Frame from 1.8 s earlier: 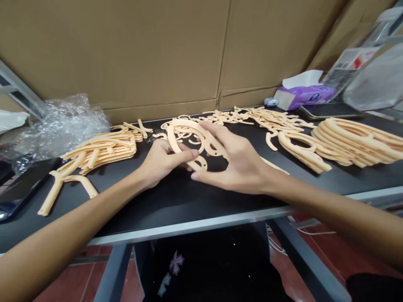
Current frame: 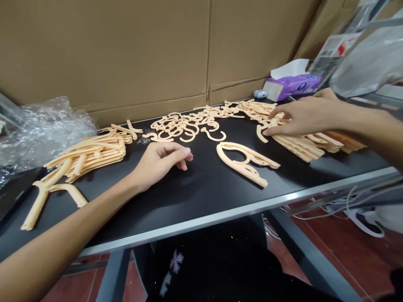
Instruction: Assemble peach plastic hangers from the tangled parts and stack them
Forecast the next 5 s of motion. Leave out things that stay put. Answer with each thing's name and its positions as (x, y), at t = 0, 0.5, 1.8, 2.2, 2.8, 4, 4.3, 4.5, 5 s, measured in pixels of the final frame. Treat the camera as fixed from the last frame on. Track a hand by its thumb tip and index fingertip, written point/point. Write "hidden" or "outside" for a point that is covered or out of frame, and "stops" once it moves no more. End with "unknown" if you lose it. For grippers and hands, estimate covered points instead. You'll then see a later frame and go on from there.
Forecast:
folded peach plastic hanger: (302, 134) (300, 136) (295, 140) (295, 140) (295, 140) hidden hidden hidden hidden
folded peach plastic hanger: (247, 161) (247, 161) (274, 145) (290, 139) (309, 131) (301, 130) stops
peach plastic hanger arm: (71, 189) (71, 189) (71, 189) (71, 189) (71, 189) (109, 189) (165, 175) (184, 164) (191, 159)
peach plastic hanger hook: (216, 138) (216, 138) (216, 138) (216, 138) (216, 138) (209, 135) (209, 130) (208, 132) (214, 129)
left hand: (192, 152)/(192, 161) (192, 153)/(192, 161) (192, 153)/(192, 163) (192, 152)/(192, 163) (193, 153)/(191, 164) (108, 203)/(121, 203) (158, 187)/(157, 188) (180, 166)/(174, 164) (183, 158)/(191, 159)
right hand: (259, 128)/(270, 118) (264, 127)/(273, 119) (279, 162)/(283, 138) unknown

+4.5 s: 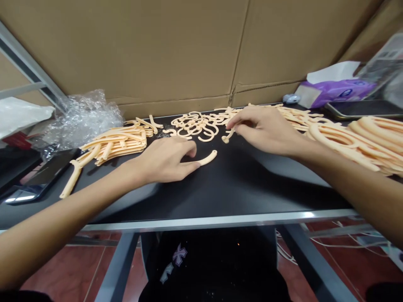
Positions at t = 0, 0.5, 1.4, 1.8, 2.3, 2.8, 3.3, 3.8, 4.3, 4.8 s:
peach plastic hanger arm: (200, 162) (208, 157) (212, 161) (207, 160) (209, 149) (215, 142) (217, 148) (222, 146) (233, 130) (236, 128)
peach plastic hanger hook: (231, 133) (239, 129) (219, 137) (196, 110) (196, 115) (202, 116) (210, 128) (211, 129) (212, 133) (203, 143)
left hand: (196, 163)/(190, 161) (201, 156)/(208, 158) (207, 146)/(204, 149) (195, 133)/(189, 130) (202, 137)/(193, 134) (204, 135)/(194, 135) (206, 142)/(197, 146) (206, 147)/(197, 146) (214, 154)/(204, 150) (210, 156)/(204, 153)
right hand: (237, 128)/(225, 133) (227, 138)/(224, 139) (217, 139)/(205, 137) (212, 153)/(197, 155) (212, 148)/(207, 151) (221, 142)/(220, 150) (220, 147)/(216, 153) (224, 151)/(216, 146) (211, 147)/(217, 145) (217, 144)/(219, 143)

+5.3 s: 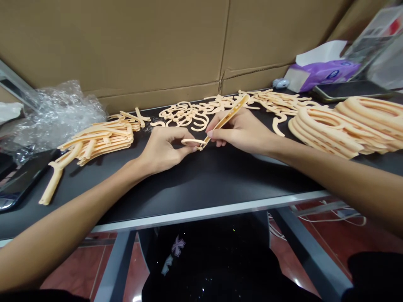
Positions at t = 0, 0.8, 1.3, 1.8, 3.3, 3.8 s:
peach plastic hanger arm: (224, 121) (224, 125) (221, 122) (222, 109) (221, 113) (218, 113)
peach plastic hanger hook: (191, 141) (196, 136) (189, 130) (187, 127) (205, 137) (204, 140)
peach plastic hanger arm: hidden hidden hidden hidden (130, 124) (197, 158)
left hand: (197, 147)/(196, 150) (195, 147)/(193, 150) (194, 145)/(189, 149) (202, 140)/(196, 139) (130, 128)/(138, 129) (191, 155)/(203, 165)
right hand: (206, 138)/(208, 136) (210, 138)/(210, 139) (209, 138)/(207, 139) (209, 121)/(211, 113) (213, 126)/(210, 116) (213, 124)/(209, 112)

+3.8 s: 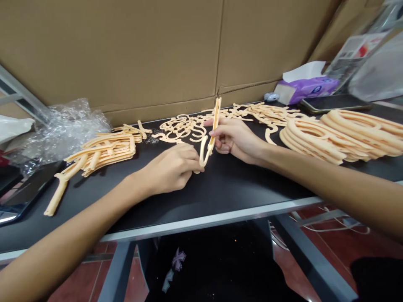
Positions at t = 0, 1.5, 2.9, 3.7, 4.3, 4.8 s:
peach plastic hanger arm: (215, 126) (198, 158) (222, 136) (227, 132) (230, 133) (230, 137)
peach plastic hanger hook: (203, 151) (192, 119) (192, 122) (195, 124) (191, 152) (185, 156)
peach plastic hanger arm: (196, 168) (183, 142) (181, 147) (182, 147) (170, 150) (145, 147)
left hand: (191, 165)/(202, 174) (183, 145)/(183, 142) (191, 148)/(191, 147) (190, 149)/(192, 147) (186, 151)/(195, 147) (185, 150)/(194, 144)
right hand: (210, 136)/(206, 125) (204, 161)/(194, 168) (205, 144)/(207, 136) (205, 142)/(202, 141) (209, 141)/(200, 142) (210, 139)/(200, 143)

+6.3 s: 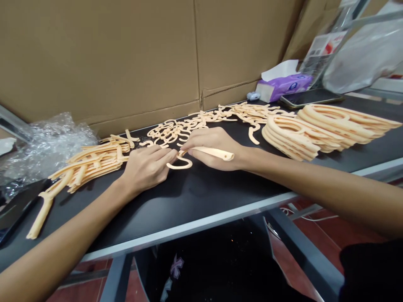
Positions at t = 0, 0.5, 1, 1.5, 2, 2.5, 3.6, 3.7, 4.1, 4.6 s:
peach plastic hanger arm: (208, 151) (206, 149) (205, 134) (191, 147) (191, 146) (188, 157) (202, 159) stops
peach plastic hanger hook: (180, 164) (171, 160) (162, 145) (164, 119) (164, 114) (166, 142) (172, 148) stops
left hand: (169, 159)/(176, 157) (169, 158)/(174, 160) (172, 154)/(169, 161) (165, 147)/(167, 140) (171, 150)/(170, 140) (171, 160)/(173, 159) (174, 162)/(174, 164) stops
right hand: (191, 149)/(182, 156) (191, 149)/(183, 156) (187, 146)/(183, 146) (201, 121)/(203, 118) (189, 148)/(192, 153) (190, 156)/(191, 161) (237, 111)/(237, 113) (246, 115)/(244, 115) (247, 125)/(241, 126) (244, 127)/(238, 127)

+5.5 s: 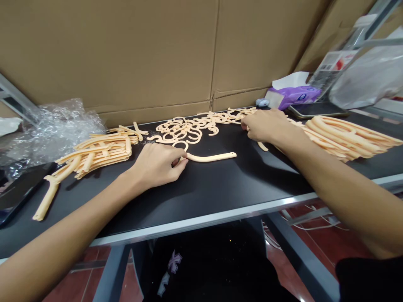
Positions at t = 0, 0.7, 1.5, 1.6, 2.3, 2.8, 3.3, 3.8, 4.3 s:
peach plastic hanger arm: (212, 158) (205, 159) (205, 159) (206, 159) (207, 159) (214, 161) (203, 156) (200, 155) (198, 155)
peach plastic hanger hook: (181, 143) (174, 144) hidden hidden hidden (180, 134) (155, 136) (150, 141) (152, 139)
peach plastic hanger arm: hidden hidden (176, 162) (174, 163) (160, 168) (150, 172) (140, 165) (134, 166) (136, 166)
flat peach hanger extension piece: hidden (232, 111) (214, 129) (213, 133) (222, 123) (237, 102) (224, 118) (220, 128) (219, 130)
left hand: (182, 159)/(185, 161) (175, 160)/(179, 160) (182, 142)/(180, 151) (182, 141)/(182, 149) (194, 141)/(193, 147) (211, 161)/(212, 163) (196, 157)/(199, 160) (193, 156)/(196, 161) (192, 157)/(196, 161)
right hand: (250, 131)/(244, 130) (242, 113)/(233, 110) (204, 138)/(201, 134) (201, 137)/(200, 133) (198, 135)/(200, 143) (212, 113)/(218, 123) (204, 134)/(217, 139) (205, 150)/(214, 152) (206, 153)/(218, 154)

